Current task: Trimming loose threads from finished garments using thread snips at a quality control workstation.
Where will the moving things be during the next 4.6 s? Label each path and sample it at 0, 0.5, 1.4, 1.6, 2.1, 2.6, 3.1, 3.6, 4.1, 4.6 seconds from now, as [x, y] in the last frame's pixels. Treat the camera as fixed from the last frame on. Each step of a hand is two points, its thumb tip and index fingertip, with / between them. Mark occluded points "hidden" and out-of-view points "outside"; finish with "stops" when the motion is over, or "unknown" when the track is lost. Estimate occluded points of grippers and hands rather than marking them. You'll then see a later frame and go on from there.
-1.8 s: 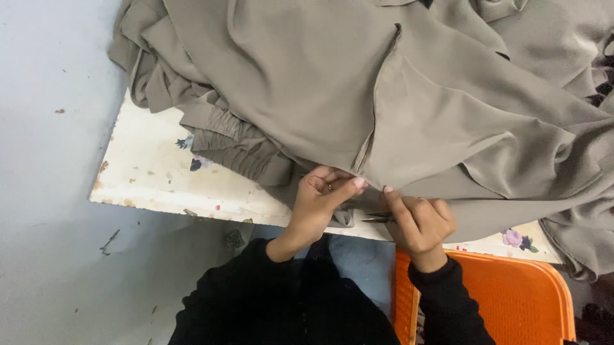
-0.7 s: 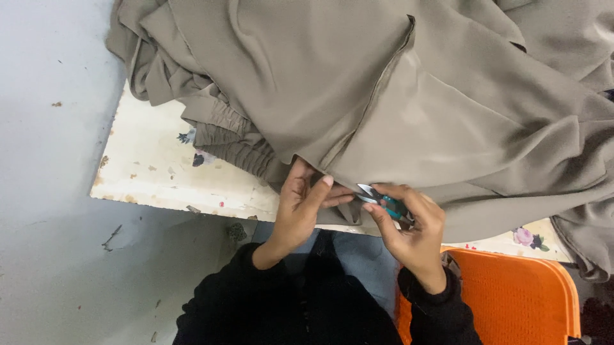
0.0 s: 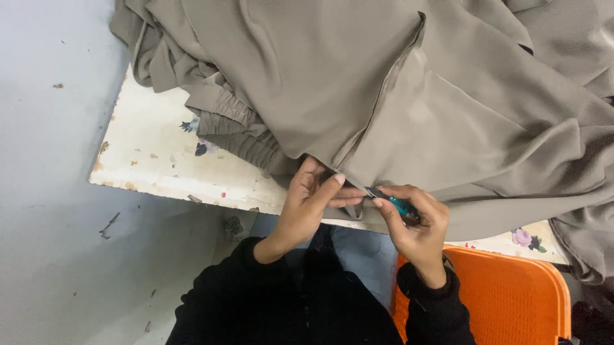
teal thread snips: [393, 204] [449, 226] [391, 232] [399, 240] [397, 240] [441, 231] [459, 195] [446, 209] [400, 234] hidden
taupe garment: [389, 110] [390, 114] [388, 119] [386, 115] [380, 121] [371, 127] [367, 129] [366, 126] [369, 141] [372, 146]
left hand: [339, 180]/[340, 157] [317, 159]/[320, 164] [361, 198]/[333, 157] [353, 196]/[323, 149] [220, 82]/[194, 53] [180, 81]/[106, 39] [280, 136]/[278, 141] [253, 105]/[251, 129] [340, 212]/[361, 207] [447, 206]/[455, 216]
right hand: [373, 193]/[379, 188] [429, 208]/[432, 207] [376, 219]/[389, 201] [370, 229]/[385, 220] [406, 229]/[387, 212] [434, 221]/[422, 202] [453, 188]/[455, 182] [417, 196]/[410, 205] [371, 223]/[379, 216] unknown

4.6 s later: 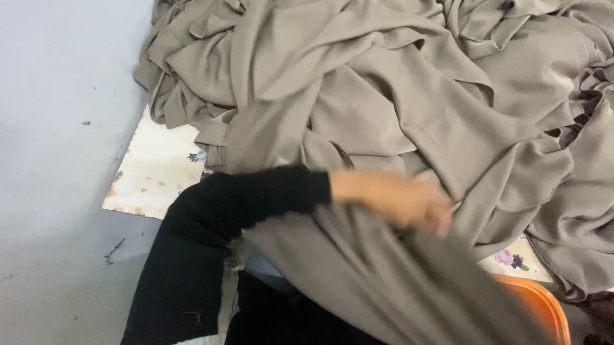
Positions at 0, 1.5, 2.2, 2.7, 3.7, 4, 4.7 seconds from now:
teal thread snips: hidden [505, 227] [435, 232] [395, 230] [447, 196] [465, 161] [405, 168]
taupe garment: [355, 172] [344, 160] [345, 159] [351, 160] [356, 125] [373, 96] [349, 110]
left hand: [423, 225]/[432, 234] [340, 198]/[323, 191] [356, 206]/[364, 169] [363, 226]/[375, 182] [386, 179]/[372, 174] [400, 129]/[386, 123] [363, 152]/[360, 144]

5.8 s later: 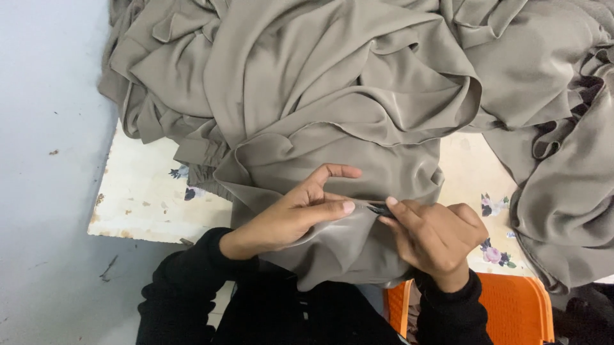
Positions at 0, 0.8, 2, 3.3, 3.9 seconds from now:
teal thread snips: [384, 211] [405, 213] [384, 219] [380, 221] [400, 225]
left hand: [342, 207]/[351, 182] [347, 201]/[344, 153] [348, 208]/[356, 180] [353, 215]/[373, 213] [353, 220]/[355, 167]
right hand: [388, 212]/[391, 202] [387, 212]/[397, 197] [388, 219]/[395, 208] [386, 215]/[390, 213] [385, 228]/[389, 213]

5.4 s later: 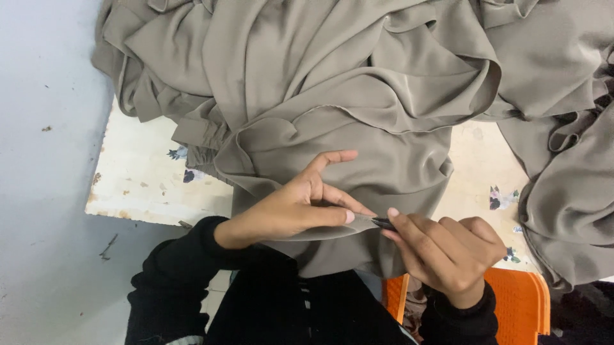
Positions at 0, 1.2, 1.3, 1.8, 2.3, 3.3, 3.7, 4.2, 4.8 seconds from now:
teal thread snips: [386, 224] [415, 220] [416, 224] [397, 221] [395, 219] [384, 222] [406, 234] [415, 226] [379, 220]
left hand: [352, 217]/[369, 213] [353, 211]/[367, 201] [353, 206]/[357, 179] [360, 219]/[377, 209] [357, 220]/[356, 164] [352, 223]/[363, 193] [356, 227]/[373, 190] [359, 214]/[347, 146] [352, 222]/[338, 152]
right hand: [386, 222]/[393, 209] [386, 226]/[403, 202] [395, 227]/[410, 206] [390, 222]/[406, 211] [392, 223]/[407, 207] [385, 223]/[397, 210] [386, 237]/[395, 214] [396, 228]/[411, 211] [380, 222]/[389, 209]

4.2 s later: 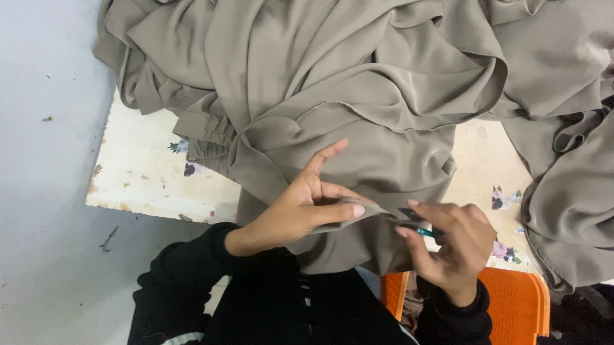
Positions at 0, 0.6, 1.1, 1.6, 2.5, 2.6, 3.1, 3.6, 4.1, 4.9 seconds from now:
teal thread snips: [416, 224] [380, 217] [410, 214] [378, 217] [391, 223] [386, 223] [387, 224] [390, 224] [372, 223] [365, 226]
left hand: [360, 211]/[349, 142] [353, 218]/[340, 148] [347, 208]/[326, 146] [350, 217]/[319, 142] [340, 209]/[353, 200] [340, 212]/[340, 177] [336, 217]/[315, 148] [338, 215]/[316, 141] [336, 225]/[325, 146] [341, 231]/[363, 215]
right hand: [397, 226]/[413, 208] [381, 219]/[391, 206] [401, 212]/[407, 201] [374, 216]/[384, 204] [380, 219]/[389, 208] [375, 221]/[382, 208] [371, 223]/[378, 209] [378, 224]/[390, 213] [373, 222]/[380, 214] [374, 222]/[375, 216]

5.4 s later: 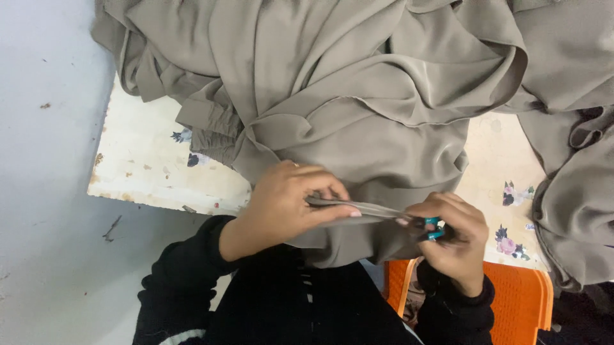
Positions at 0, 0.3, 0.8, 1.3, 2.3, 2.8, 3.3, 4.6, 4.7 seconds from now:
teal thread snips: [429, 228] [434, 219] [437, 215] [408, 221] [424, 221] [421, 219] [398, 222] [594, 227] [613, 230]
taupe garment: [358, 127] [361, 127] [364, 125] [367, 124] [366, 126] [367, 125] [368, 127] [368, 145] [367, 145]
left hand: [356, 217]/[347, 201] [359, 203]/[326, 197] [369, 213]/[368, 176] [372, 213]/[372, 164] [356, 210]/[352, 137] [352, 216]/[377, 187] [353, 217]/[374, 194] [303, 180]/[297, 177] [299, 168]/[297, 165]
right hand: [405, 221]/[405, 217] [404, 211]/[408, 208] [412, 211]/[415, 201] [397, 217]/[407, 206] [416, 219]/[424, 207] [412, 219]/[422, 207] [398, 222]/[407, 212] [572, 200]/[574, 204] [591, 194]/[593, 200]

